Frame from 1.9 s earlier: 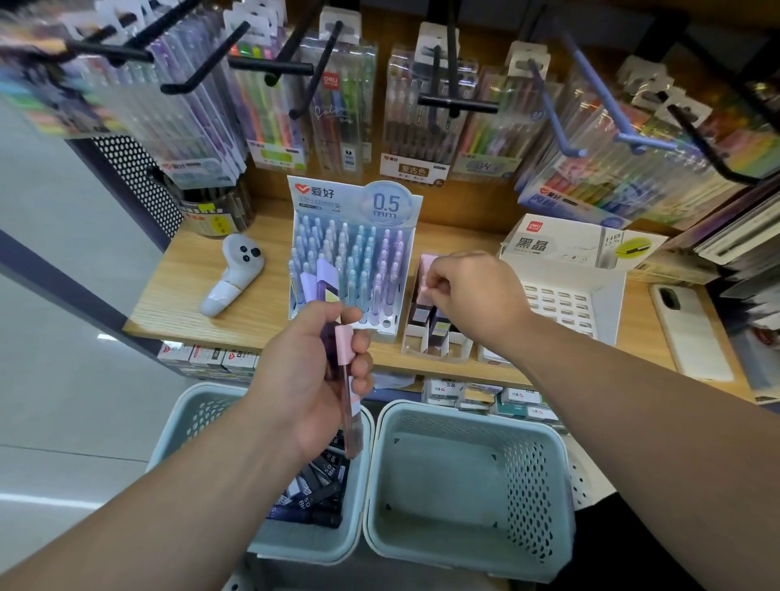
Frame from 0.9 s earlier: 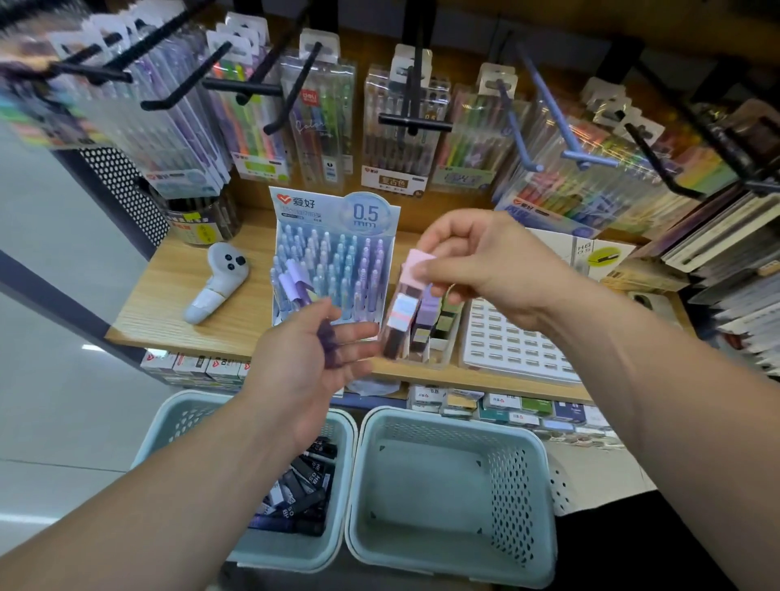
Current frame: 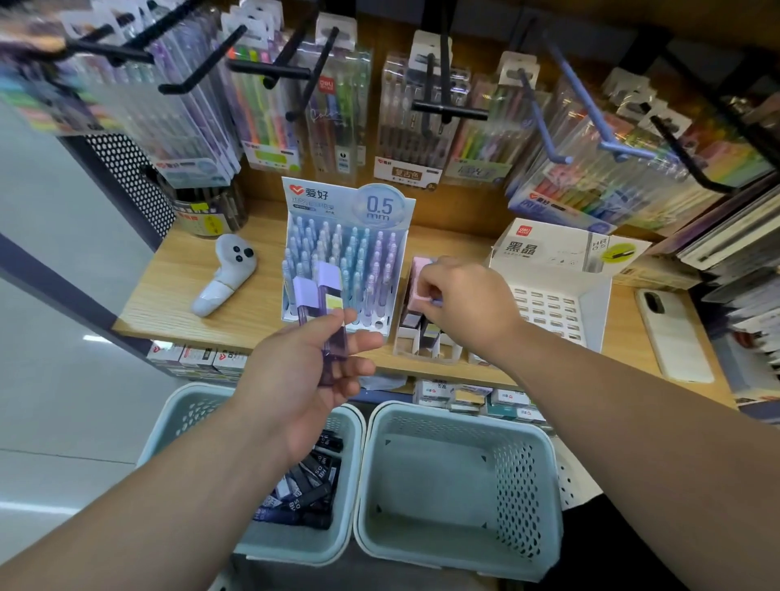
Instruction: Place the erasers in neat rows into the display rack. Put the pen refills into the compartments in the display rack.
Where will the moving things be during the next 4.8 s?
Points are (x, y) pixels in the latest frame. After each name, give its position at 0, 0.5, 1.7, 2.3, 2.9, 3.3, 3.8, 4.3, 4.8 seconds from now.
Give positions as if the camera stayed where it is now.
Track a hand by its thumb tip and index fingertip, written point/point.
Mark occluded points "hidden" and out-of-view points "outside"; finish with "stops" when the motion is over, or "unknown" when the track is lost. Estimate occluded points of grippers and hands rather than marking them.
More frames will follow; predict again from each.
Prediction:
pink-capped slim case: (417, 299) (411, 313) stops
purple-capped slim case: (331, 307) (395, 308) (436, 323) hidden hidden hidden hidden hidden hidden
purple-capped slim case: (310, 314) (361, 317) (358, 338) (443, 325) (432, 332) (435, 331) stops
left hand: (348, 314)/(360, 314) (404, 315)/(414, 324) (353, 320)/(383, 334) (371, 336)/(375, 367) (334, 355)/(340, 369) (287, 364)/(284, 374) (236, 439)/(217, 454) (270, 457)/(204, 460) (282, 469)/(212, 467)
right hand: (413, 302)/(424, 300) (412, 270)/(412, 266) (429, 266)/(438, 274) (458, 293)/(457, 287) (444, 318)/(447, 317) (395, 345)/(407, 344) (359, 425)/(382, 419) (353, 442)/(378, 430) (355, 442)/(377, 433)

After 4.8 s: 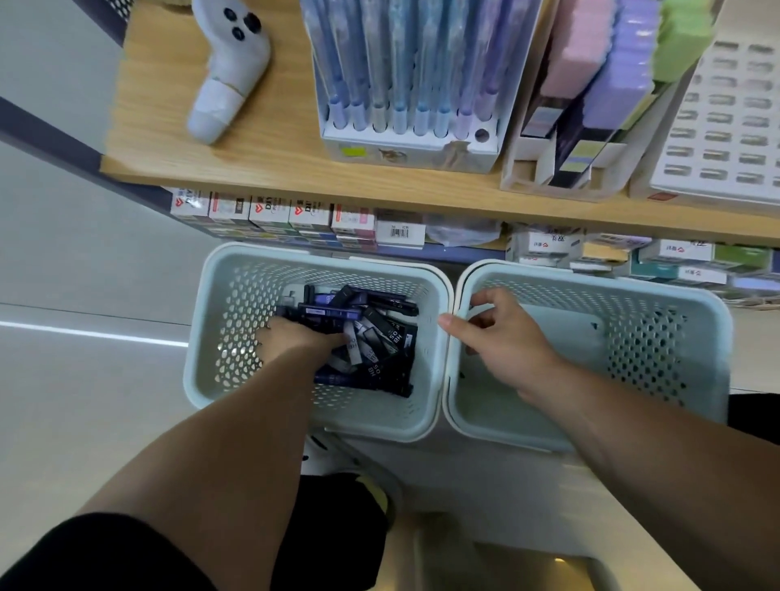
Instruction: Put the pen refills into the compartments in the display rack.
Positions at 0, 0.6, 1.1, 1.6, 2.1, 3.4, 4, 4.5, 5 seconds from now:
bunch of dark refill cases: hidden hidden hidden hidden (336, 312) (269, 354) (164, 369) (161, 354) (168, 362)
blue HB refill case: hidden hidden hidden hidden hidden (279, 368) (177, 371) (175, 357) (184, 364)
left hand: (352, 336)/(280, 332) (351, 342)/(335, 338) (349, 332)/(340, 335) (366, 309)/(350, 322) (363, 304)/(333, 313) (309, 356)/(318, 326) (182, 334)/(192, 313) (178, 318)/(180, 308) (198, 328)/(188, 315)
right hand: (440, 313)/(465, 301) (441, 311)/(465, 301) (440, 312)/(464, 300) (442, 312)/(465, 299) (442, 313)/(466, 299) (412, 296)/(421, 301) (361, 332)/(386, 329) (349, 318)/(361, 301) (348, 324)/(358, 322)

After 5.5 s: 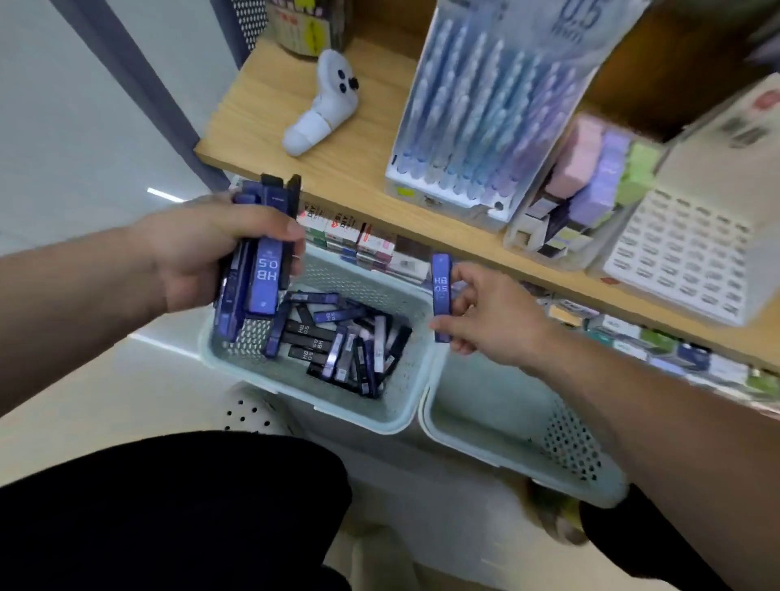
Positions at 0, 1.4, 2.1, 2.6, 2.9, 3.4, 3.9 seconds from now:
bunch of dark refill cases: (257, 258) (670, 213) (640, 213) (659, 243) (657, 239) (658, 235) (682, 233)
blue HB refill case: (441, 297) (713, 164) (695, 190) (684, 186) (689, 187) hidden hidden
blue HB refill case: (267, 268) (699, 209) (668, 209) (685, 243) (685, 239) (694, 231) (710, 151)
left hand: (306, 249)/(309, 222) (752, 152)/(715, 160) (712, 147)/(694, 154) (760, 192)/(702, 197) (731, 186)/(714, 189) (762, 166)/(716, 182) (771, 181)/(739, 189)
right hand: (433, 324)/(438, 292) (727, 166)/(723, 151) (709, 190)/(701, 181) (718, 178)/(698, 165) (709, 174)/(693, 173) (686, 234)/(677, 203) (736, 166)/(730, 165)

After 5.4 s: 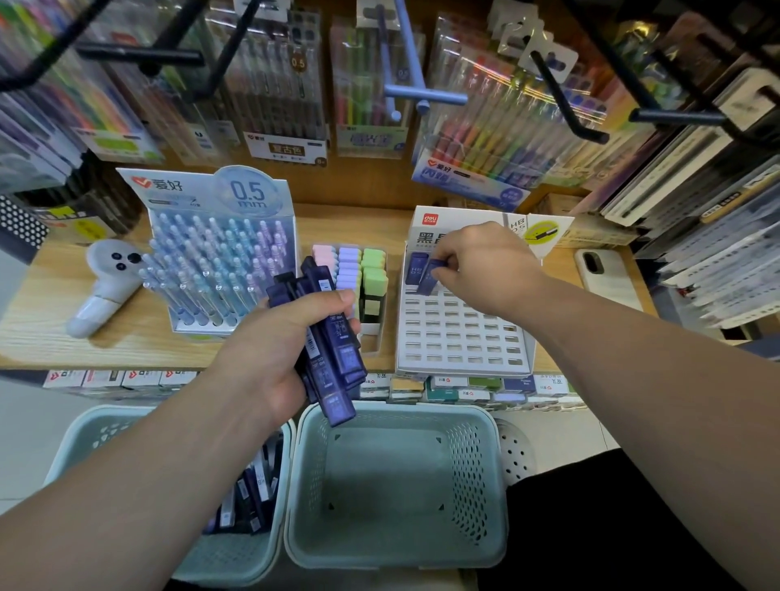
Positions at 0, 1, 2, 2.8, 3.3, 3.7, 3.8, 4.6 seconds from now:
bunch of dark refill cases: (321, 342) (324, 344) (346, 396) (359, 417) (329, 399) (306, 329) (294, 332) (299, 380)
blue HB refill case: hidden hidden (411, 221) (433, 295) (424, 288) (414, 289) (411, 291) hidden
left hand: (360, 301)/(351, 300) (362, 303)/(355, 293) (391, 371)/(380, 358) (406, 400)/(388, 373) (375, 378)/(356, 352) (304, 364)/(304, 319) (309, 365)/(300, 333) (365, 360)/(351, 326)
right hand: (434, 265)/(433, 264) (434, 257)/(434, 266) (422, 241)/(415, 241) (452, 275)/(444, 278) (439, 270)/(432, 263) (435, 270)/(425, 278) (415, 269)/(421, 275) (332, 314)/(342, 318)

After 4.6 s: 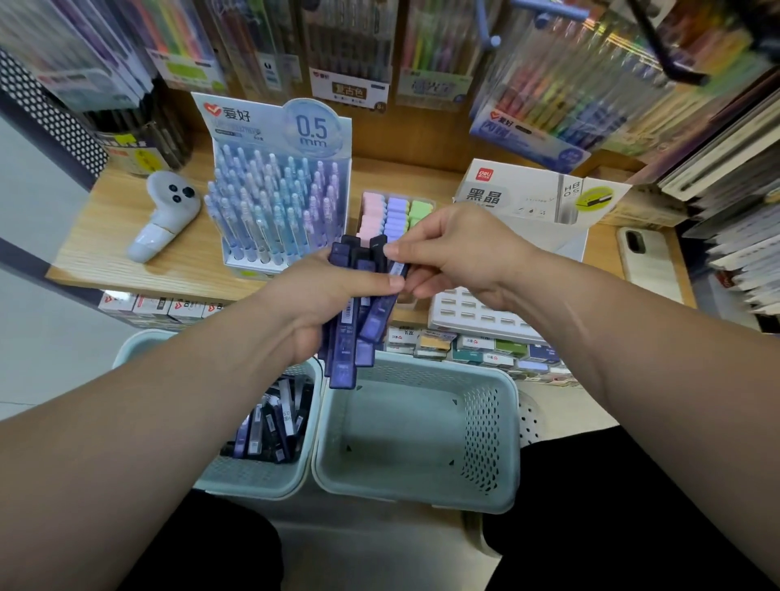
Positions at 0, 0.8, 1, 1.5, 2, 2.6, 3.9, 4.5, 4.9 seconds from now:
bunch of dark refill cases: (350, 313) (355, 297) (358, 296) (350, 301) (345, 301) (350, 303) (349, 292) (346, 290) (342, 290)
blue HB refill case: (383, 303) (407, 254) (463, 243) (458, 247) (460, 247) (459, 249) (458, 256) stops
blue HB refill case: hidden hidden hidden hidden hidden hidden (460, 238) (469, 265) (459, 267)
left hand: (417, 299)/(400, 270) (396, 255)/(394, 262) (396, 264)/(394, 266) (391, 268)/(387, 269) (385, 268)/(380, 266) (388, 269)/(385, 268) (381, 251)/(380, 253) stops
right hand: (385, 255)/(392, 262) (420, 260)/(421, 252) (455, 233)/(445, 208) (470, 235)/(466, 223) (474, 232)/(469, 224) (452, 239)/(464, 243) (481, 240)/(472, 219) (469, 248)/(473, 249) (466, 248)/(460, 247)

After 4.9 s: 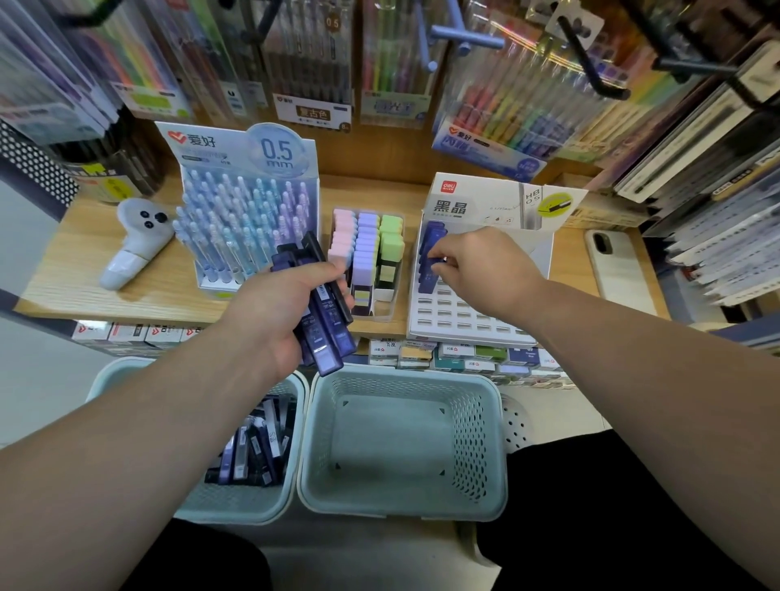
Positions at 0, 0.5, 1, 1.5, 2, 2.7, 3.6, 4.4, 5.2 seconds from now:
bunch of dark refill cases: (314, 306) (319, 301) (320, 294) (327, 294) (324, 301) (321, 306) (338, 312) (357, 310) (357, 308)
blue HB refill case: hidden (338, 310) (340, 302) (383, 245) (451, 274) (431, 280) (430, 290) stops
black 2B refill case: hidden hidden hidden hidden hidden hidden (355, 283) (396, 259) (488, 252)
left hand: (350, 265)/(352, 267) (349, 258)/(349, 262) (342, 242)/(348, 254) (343, 225)/(355, 249) (355, 251)/(354, 263) (354, 261)/(353, 265) (373, 267)/(374, 270) (394, 272)/(395, 269) (390, 266)/(387, 275)
right hand: (436, 258)/(431, 257) (369, 284)/(395, 284) (357, 325)/(369, 296) (404, 234)/(401, 234) (444, 248)/(467, 263) (439, 266)/(437, 255) (387, 264)/(408, 263) (430, 282)/(423, 287) (509, 235)/(504, 245)

